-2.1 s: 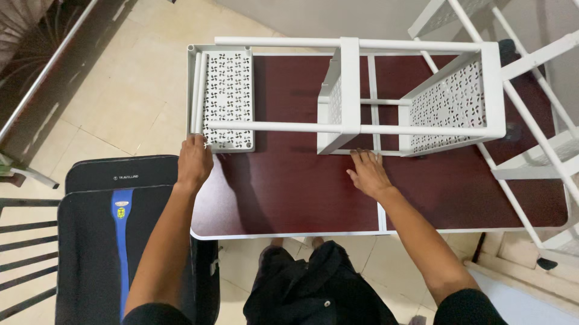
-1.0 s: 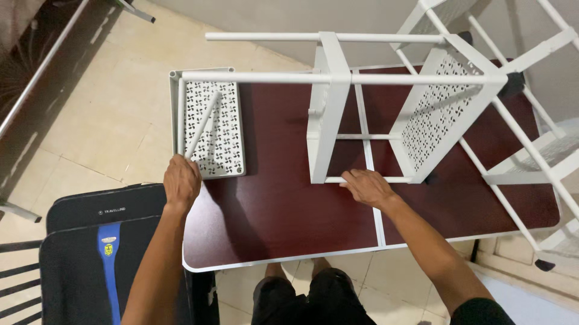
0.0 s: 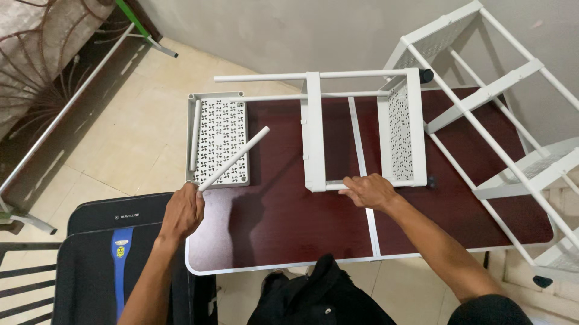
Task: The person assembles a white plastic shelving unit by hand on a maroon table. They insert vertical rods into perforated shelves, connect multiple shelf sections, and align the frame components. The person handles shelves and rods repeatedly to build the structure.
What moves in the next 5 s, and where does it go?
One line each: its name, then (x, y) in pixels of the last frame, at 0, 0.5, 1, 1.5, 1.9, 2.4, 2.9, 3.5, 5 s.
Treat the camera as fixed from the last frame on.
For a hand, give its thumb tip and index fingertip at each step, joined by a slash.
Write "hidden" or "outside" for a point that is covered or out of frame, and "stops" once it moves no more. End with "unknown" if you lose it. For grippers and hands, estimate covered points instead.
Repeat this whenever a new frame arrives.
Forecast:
partly assembled white wheeled shelving unit: (344, 126) (349, 133) (347, 120) (342, 116) (346, 116) (343, 113) (341, 111) (336, 112) (334, 111)
white plastic rod: (233, 159) (235, 159) (217, 142) (207, 136) (241, 110) (246, 73) (249, 66) stops
left hand: (199, 192)/(194, 194) (189, 187)/(190, 182) (160, 169)/(167, 169) (152, 167)/(160, 168) (178, 129)/(184, 131) (191, 86)/(193, 90) (194, 76)/(196, 78) (200, 78)/(202, 75) (193, 65)/(201, 66)
right hand: (340, 192)/(353, 187) (356, 157)/(372, 154) (349, 78)/(352, 72) (342, 135)/(357, 111) (333, 128)/(360, 122) (335, 118)/(351, 110) (345, 74)/(340, 46) (330, 70)/(320, 59) (328, 70)/(319, 60)

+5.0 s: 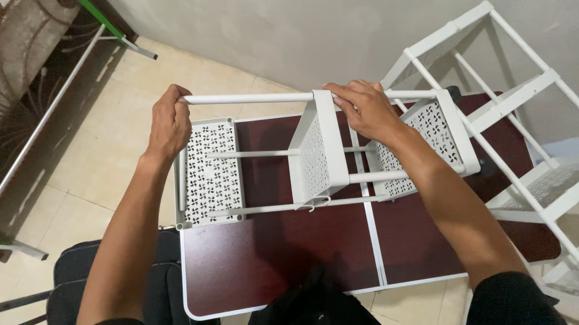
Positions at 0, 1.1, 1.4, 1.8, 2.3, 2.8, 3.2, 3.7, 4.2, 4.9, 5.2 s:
partly assembled white wheeled shelving unit: (344, 147) (342, 151) (343, 151) (346, 152) (345, 155) (345, 153) (344, 152) (345, 150) (343, 152) (332, 151) (330, 145)
white plastic rod: (248, 98) (249, 112) (250, 111) (251, 109) (239, 101) (245, 107) (245, 104) (245, 95) (244, 99) (244, 104) (241, 96)
left hand: (179, 101)/(188, 100) (209, 124)/(196, 121) (208, 124)/(197, 121) (224, 121)/(205, 119) (262, 109)/(234, 103) (270, 104)/(244, 121) (249, 108)/(229, 107) (260, 103)/(229, 104) (243, 108)/(218, 100) (250, 111)/(221, 107) (149, 98)/(153, 103)
right hand: (336, 102)/(325, 89) (337, 107)/(324, 89) (350, 110)/(326, 74) (352, 114)/(331, 73) (332, 115)/(326, 95) (336, 113)/(329, 80) (337, 105)/(331, 69) (349, 108)/(324, 74) (347, 110)/(331, 74) (343, 108)/(335, 101) (337, 100)/(328, 86)

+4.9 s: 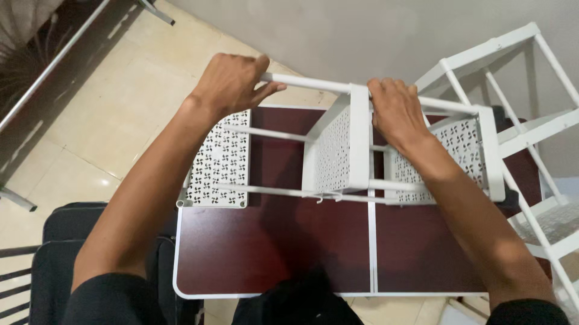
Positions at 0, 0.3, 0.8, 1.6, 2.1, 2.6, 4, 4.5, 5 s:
partly assembled white wheeled shelving unit: (357, 144) (358, 139) (359, 135) (376, 139) (379, 144) (375, 145) (400, 160) (397, 174) (402, 200)
white plastic rod: (187, 179) (187, 179) (197, 139) (284, 170) (288, 173) (285, 172) (331, 237) stops
white perforated shelf tray: (220, 158) (220, 158) (220, 158) (220, 158) (220, 158) (220, 158) (221, 151) (198, 152) (187, 236)
left hand: (285, 88)/(254, 78) (181, 56)/(183, 62) (199, 163)/(195, 158) (268, 165)/(249, 159) (274, 172)/(253, 164) (277, 176)/(255, 164) (225, 210)/(226, 203) (196, 208)/(193, 195) (147, 229)/(158, 229)
right hand: (378, 102)/(372, 93) (374, 92)/(368, 76) (379, 106)/(383, 73) (351, 182)/(373, 117) (347, 185)/(371, 124) (345, 191)/(369, 130) (387, 200)/(416, 146) (381, 218)/(402, 166) (395, 248)/(417, 198)

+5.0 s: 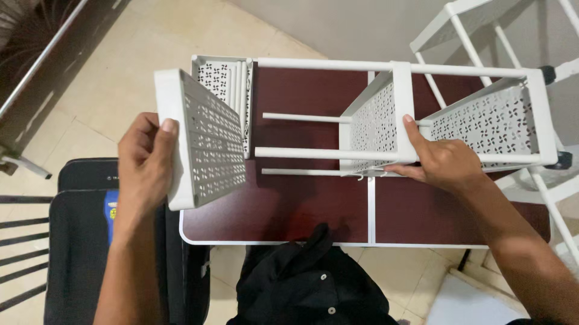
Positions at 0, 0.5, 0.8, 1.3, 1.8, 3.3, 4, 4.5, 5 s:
partly assembled white wheeled shelving unit: (398, 120) (409, 137) (415, 147) (416, 148) (397, 141) (390, 127) (385, 121) (384, 119) (380, 120)
white plastic rod: (324, 65) (324, 65) (324, 65) (324, 65) (324, 65) (330, 75) stops
white perforated shelf tray: (204, 140) (262, 129) (261, 129) (265, 136) (254, 124) (262, 119) stops
left hand: (170, 122)/(178, 130) (249, 110)/(252, 121) (260, 108)/(256, 122) (249, 136)/(255, 143) (249, 125)/(256, 124) (262, 89)/(258, 61) (265, 85)/(262, 64) (269, 78)/(263, 61) (273, 74)/(261, 55)
right hand: (393, 173)/(412, 119) (394, 174)/(413, 124) (369, 186)/(393, 137) (310, 174)/(304, 156) (304, 171)/(297, 154) (315, 85)/(309, 69) (318, 83)/(304, 65) (317, 82)/(304, 66) (306, 82)/(298, 65)

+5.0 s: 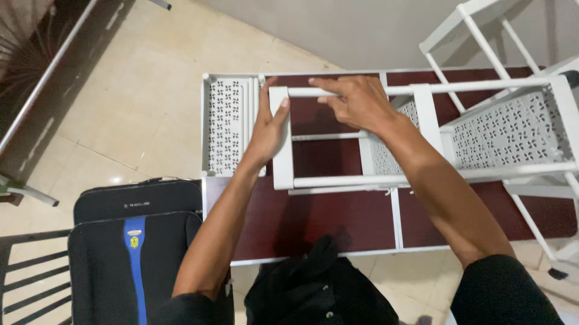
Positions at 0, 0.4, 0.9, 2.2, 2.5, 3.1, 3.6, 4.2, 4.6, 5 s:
partly assembled white wheeled shelving unit: (403, 135) (408, 142) (408, 134) (418, 140) (422, 147) (403, 156) (416, 179) (441, 186) (437, 176) (436, 160)
white plastic rod: (349, 91) (325, 206) stops
white perforated shelf tray: (281, 138) (276, 133) (274, 132) (283, 128) (281, 132) (267, 152) (275, 163) (277, 184) (270, 166) (270, 163)
left hand: (287, 95)/(272, 73) (262, 94)/(258, 78) (281, 189)/(279, 186) (294, 194)/(280, 178) (289, 199)/(276, 183) (276, 215)/(265, 204) (280, 184)/(268, 175) (279, 160)/(255, 127) (265, 133)/(245, 108) (257, 128)/(242, 107)
right hand: (322, 99)/(311, 81) (384, 160)/(400, 133) (379, 206)/(396, 184) (413, 214)/(422, 211) (418, 221)/(428, 216) (413, 228)/(422, 219) (436, 207)/(443, 196) (477, 120)/(486, 116) (452, 134)/(472, 108) (430, 171)/(454, 137)

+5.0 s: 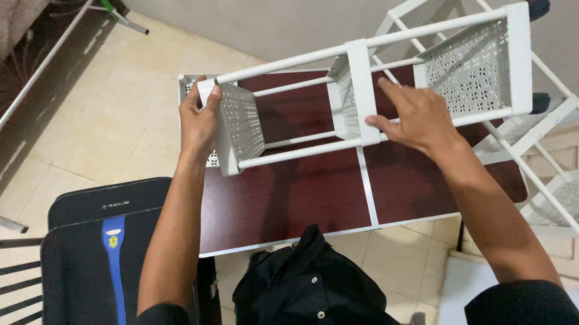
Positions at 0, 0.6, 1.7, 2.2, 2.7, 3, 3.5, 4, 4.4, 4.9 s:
partly assembled white wheeled shelving unit: (366, 95) (359, 104) (361, 117) (361, 118) (364, 118) (368, 114) (365, 105) (362, 101) (359, 98) (365, 94)
white perforated shelf tray: (234, 125) (229, 128) (240, 126) (239, 121) (242, 125) (243, 122) (244, 112) (244, 107) stops
left hand: (219, 88)/(206, 75) (216, 80)/(214, 74) (235, 111)/(238, 114) (231, 103)/(236, 111) (238, 112)/(243, 116) (240, 110)/(238, 106) (248, 81)/(225, 61) (257, 90)/(227, 53) (255, 96)/(228, 51) (258, 90)/(230, 59)
right hand: (371, 115)/(386, 83) (378, 110)/(404, 129) (303, 133)/(301, 102) (287, 156)/(278, 143) (283, 160)/(282, 155) (290, 117)/(287, 103) (310, 71)/(304, 64) (309, 71)/(303, 63) (301, 70)/(303, 69) (323, 72)/(332, 32)

